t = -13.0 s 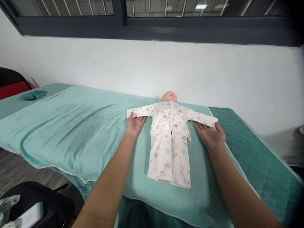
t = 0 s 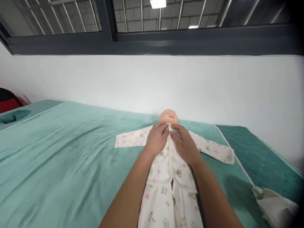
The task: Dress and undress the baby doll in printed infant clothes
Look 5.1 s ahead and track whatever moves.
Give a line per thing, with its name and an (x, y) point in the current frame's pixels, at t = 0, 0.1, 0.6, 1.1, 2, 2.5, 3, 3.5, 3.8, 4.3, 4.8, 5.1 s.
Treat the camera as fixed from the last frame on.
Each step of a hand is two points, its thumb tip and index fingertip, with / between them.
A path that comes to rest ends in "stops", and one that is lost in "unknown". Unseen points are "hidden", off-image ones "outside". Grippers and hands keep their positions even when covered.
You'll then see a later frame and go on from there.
left hand: (167, 128)/(172, 125) (167, 128)/(172, 125) (167, 128)/(174, 125) (168, 129)/(175, 125) (167, 130)/(172, 127) (171, 135)/(175, 136) (172, 137)/(174, 137) (175, 137)/(174, 138) (174, 138)/(175, 138) (170, 146)/(174, 145) (174, 155)/(174, 157) (172, 154)/(173, 157)
right hand: (172, 132)/(171, 126) (172, 132)/(171, 127) (172, 132)/(169, 128) (174, 131)/(173, 124) (174, 131)/(172, 124) (177, 130)/(175, 137) (178, 129)/(175, 137) (177, 129)/(175, 137) (178, 129)/(176, 137) (182, 146)/(179, 142) (177, 150)/(175, 154) (175, 156)/(175, 156)

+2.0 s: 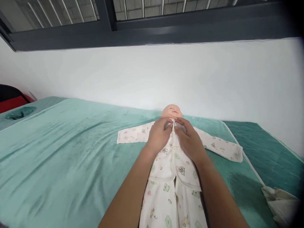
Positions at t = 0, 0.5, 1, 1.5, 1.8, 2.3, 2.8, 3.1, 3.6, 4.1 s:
left hand: (170, 125)/(175, 123) (174, 131)/(178, 132) (176, 133)/(177, 133) (178, 134)/(177, 134) (177, 134)/(179, 134) (173, 142)/(177, 142) (177, 152)/(177, 154) (175, 151)/(175, 154) (174, 150)/(174, 153) (175, 150)/(178, 153)
right hand: (177, 127)/(176, 119) (181, 126)/(178, 133) (182, 125)/(178, 133) (180, 125)/(178, 133) (181, 125)/(180, 134) (186, 143)/(183, 138) (180, 147)/(179, 151) (178, 153)/(178, 153) stops

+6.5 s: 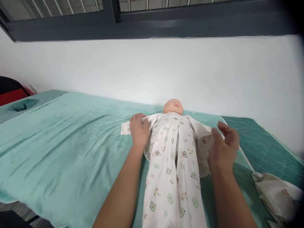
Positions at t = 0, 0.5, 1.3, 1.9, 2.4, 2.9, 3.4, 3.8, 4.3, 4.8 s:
baby doll: (173, 133) (173, 133) (171, 133) (174, 134) (182, 134) (176, 136) (173, 131) (175, 132) (171, 132) (168, 130)
printed baby shirt: (199, 137) (194, 135) (147, 136) (147, 137) (152, 136) (149, 140) (196, 139) (201, 144) stops
left hand: (146, 121)/(147, 117) (150, 119)/(153, 115) (143, 119)/(146, 116) (142, 117)/(146, 115) (139, 122)/(145, 119) (145, 121)/(147, 118) (140, 123)/(143, 119) (155, 120)/(163, 113) (198, 128)/(197, 125) (193, 130)/(194, 127)
right hand: (215, 129)/(220, 124) (194, 123)/(189, 120) (160, 122)/(157, 119) (151, 122)/(150, 120) (161, 113)/(161, 114) (154, 119)/(152, 116) (193, 124)/(189, 120) (204, 127)/(197, 123) (202, 125)/(195, 123) (205, 126)/(198, 125)

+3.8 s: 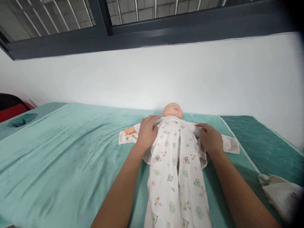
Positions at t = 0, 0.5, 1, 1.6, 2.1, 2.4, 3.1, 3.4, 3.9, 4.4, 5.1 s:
baby doll: (174, 137) (170, 137) (167, 136) (166, 136) (158, 136) (160, 138) (167, 138) stops
printed baby shirt: (202, 148) (201, 150) (200, 148) (199, 148) (193, 145) (199, 149) (207, 152) stops
printed baby pants: (177, 179) (177, 179) (177, 179) (177, 179) (177, 179) (177, 179) (170, 179) (170, 184) (170, 196) (174, 209) (176, 219)
left hand: (153, 127)/(161, 119) (197, 132)/(197, 128) (193, 133)/(193, 130) (193, 133)/(195, 129) (184, 122)/(187, 117) (195, 128)/(196, 123) (163, 127)/(161, 123) (168, 131)/(164, 132) (165, 133)/(159, 135) (151, 143)/(151, 144) (148, 172)/(150, 174)
right hand: (204, 129)/(196, 126) (201, 128)/(194, 126) (204, 128)/(197, 128) (206, 128)/(200, 126) (210, 129)/(207, 127) (232, 121)/(230, 116) (174, 132)/(173, 123) (172, 135)/(175, 128) (190, 139)/(191, 147) (185, 161)/(185, 159) (185, 164)/(193, 168)

